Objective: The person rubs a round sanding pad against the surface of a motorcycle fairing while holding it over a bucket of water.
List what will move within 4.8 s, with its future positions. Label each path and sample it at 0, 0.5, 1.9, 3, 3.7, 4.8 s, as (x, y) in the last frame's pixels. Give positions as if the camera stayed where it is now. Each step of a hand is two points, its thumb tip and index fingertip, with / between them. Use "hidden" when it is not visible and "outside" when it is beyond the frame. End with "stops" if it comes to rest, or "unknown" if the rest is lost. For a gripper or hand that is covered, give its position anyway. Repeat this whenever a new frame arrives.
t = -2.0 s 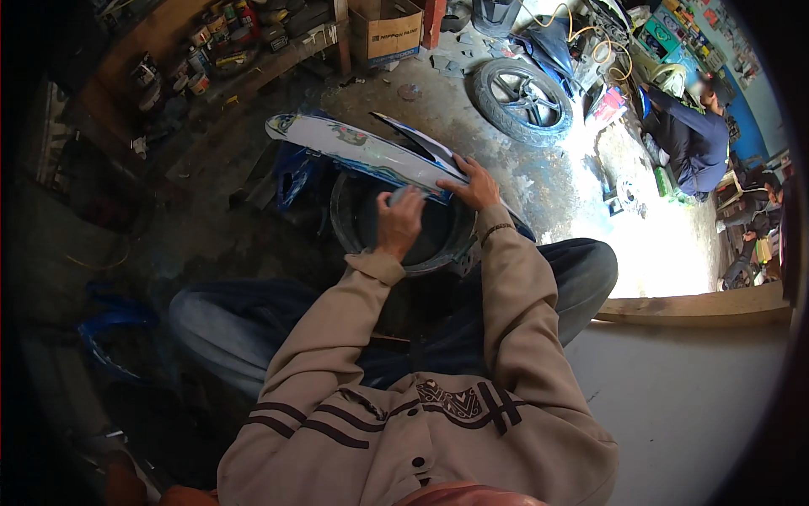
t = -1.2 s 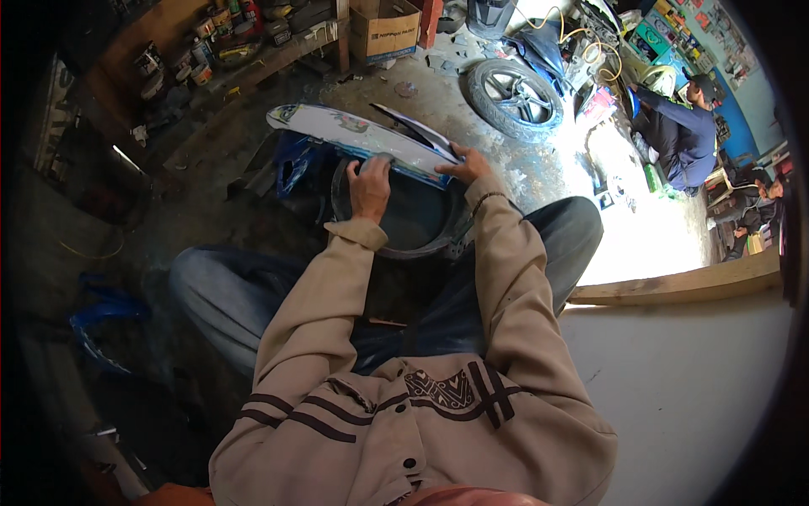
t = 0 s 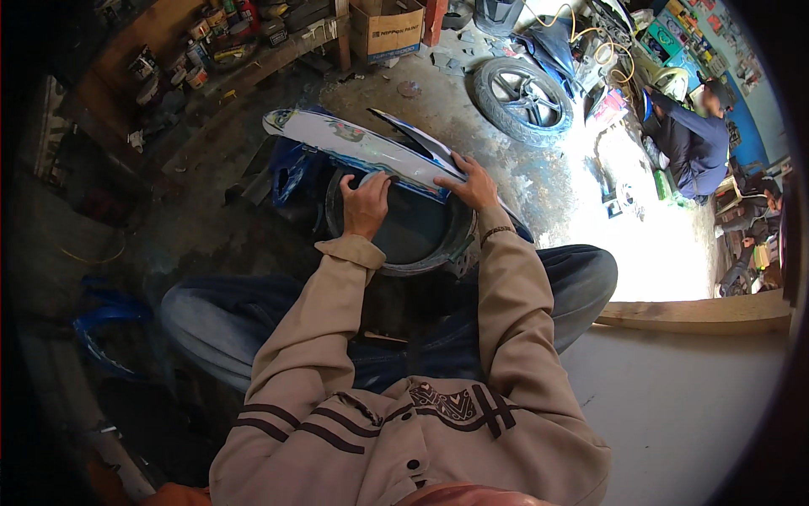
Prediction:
round sanding pad: (372, 180) (392, 189) (402, 195) (367, 179) (382, 181) (367, 180)
left hand: (389, 184)/(390, 177) (407, 197)/(409, 190) (416, 201)/(417, 194) (385, 183)/(385, 176) (397, 186)/(398, 178) (388, 183)/(390, 176)

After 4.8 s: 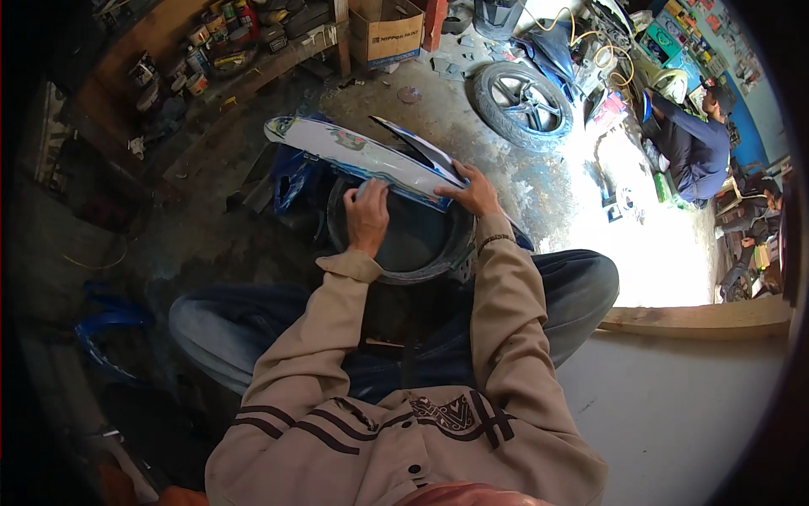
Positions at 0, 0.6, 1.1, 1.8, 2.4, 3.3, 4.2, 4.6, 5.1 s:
round sanding pad: (368, 188) (393, 194) (400, 198) (385, 193) (364, 181) (410, 203) (402, 196) (386, 188) (383, 187)
left hand: (389, 191)/(391, 184) (404, 197)/(404, 190) (412, 208)/(415, 202) (398, 198)/(399, 193) (375, 186)/(375, 181) (422, 211)/(423, 208) (414, 201)/(412, 196) (391, 190)/(393, 186) (392, 194)/(394, 185)

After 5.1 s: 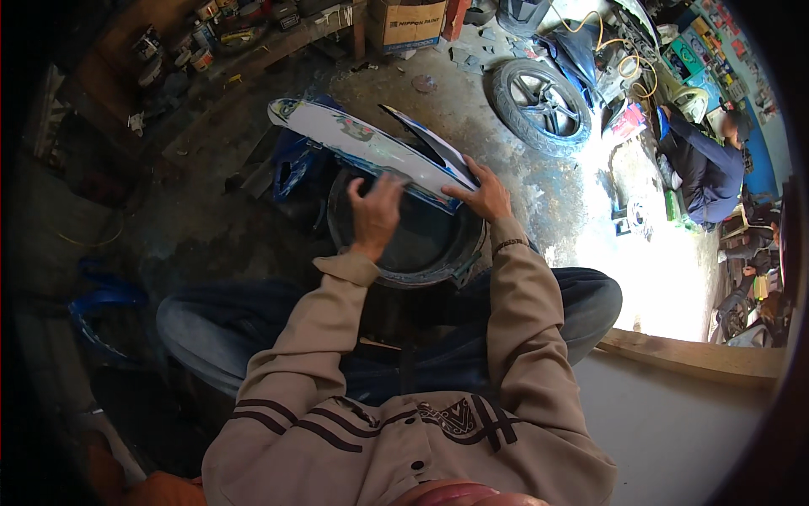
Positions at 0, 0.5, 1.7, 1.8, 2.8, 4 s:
round sanding pad: (389, 182) (381, 175) (421, 195) (414, 194) (429, 201) (413, 189)
left hand: (399, 190)/(401, 181) (381, 179)/(382, 174) (420, 202)/(425, 190) (413, 199)/(419, 188) (424, 204)/(428, 194) (412, 186)/(413, 184)

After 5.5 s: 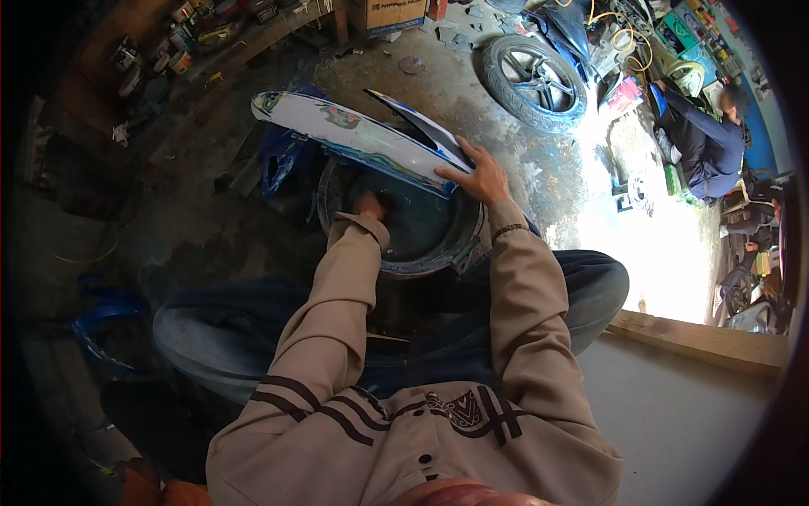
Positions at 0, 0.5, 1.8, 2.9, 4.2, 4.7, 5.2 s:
round sanding pad: hidden hidden (407, 154) hidden (403, 177) (444, 152) (420, 175)
left hand: (387, 209)/(379, 200) (386, 209)/(378, 196) (412, 165)/(421, 153) (389, 210)/(377, 194) (406, 177)/(412, 161) (447, 153)/(452, 141) (393, 208)/(387, 199)
right hand: (437, 173)/(460, 138) (437, 172)/(460, 138) (437, 170)/(460, 137) (451, 152)/(458, 137) (455, 150)/(458, 138) stops

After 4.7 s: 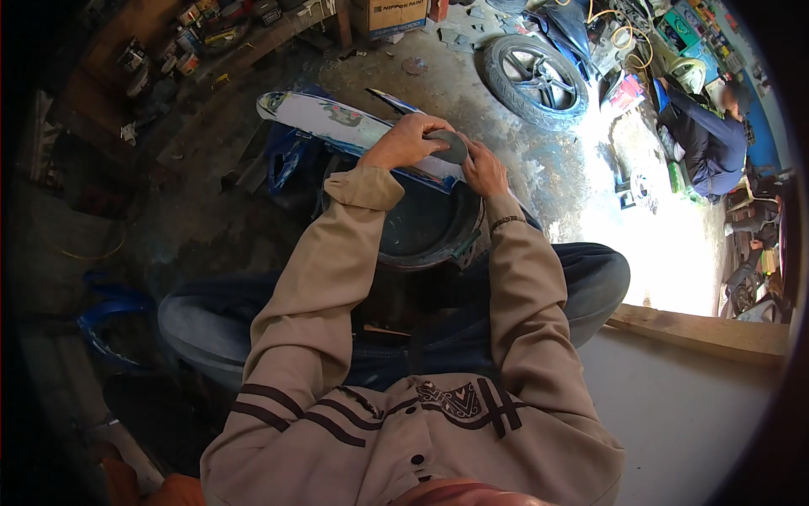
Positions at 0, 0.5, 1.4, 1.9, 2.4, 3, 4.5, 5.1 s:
round sanding pad: (445, 148) (422, 171) (390, 204) (397, 128) (381, 201) hidden (448, 154) (371, 147)
left hand: (447, 148)/(452, 138) (397, 206)/(391, 197) (391, 203)/(394, 193) (399, 127)/(405, 118) (384, 200)/(388, 191) (389, 212)/(390, 205) (451, 152)/(454, 140) (379, 146)/(367, 121)

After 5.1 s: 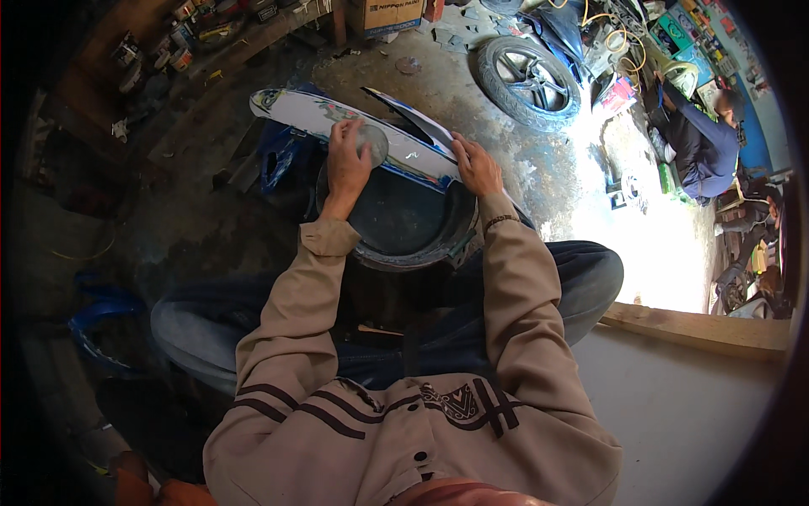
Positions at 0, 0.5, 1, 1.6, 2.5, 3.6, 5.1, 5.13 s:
round sanding pad: (367, 145) (376, 146) (358, 142) (368, 158) (382, 173) (426, 190) (410, 183) (421, 188)
left hand: (374, 145)/(363, 119) (387, 165)/(389, 137) (343, 131)/(351, 127) (373, 157)/(374, 150) (386, 177)/(387, 171) (417, 191)/(423, 185) (409, 183)/(410, 179) (419, 189)/(421, 184)
right hand: (456, 143)/(454, 135) (455, 143)/(454, 134) (453, 144)/(455, 135) (449, 145)/(454, 134) (439, 153)/(456, 134) stops

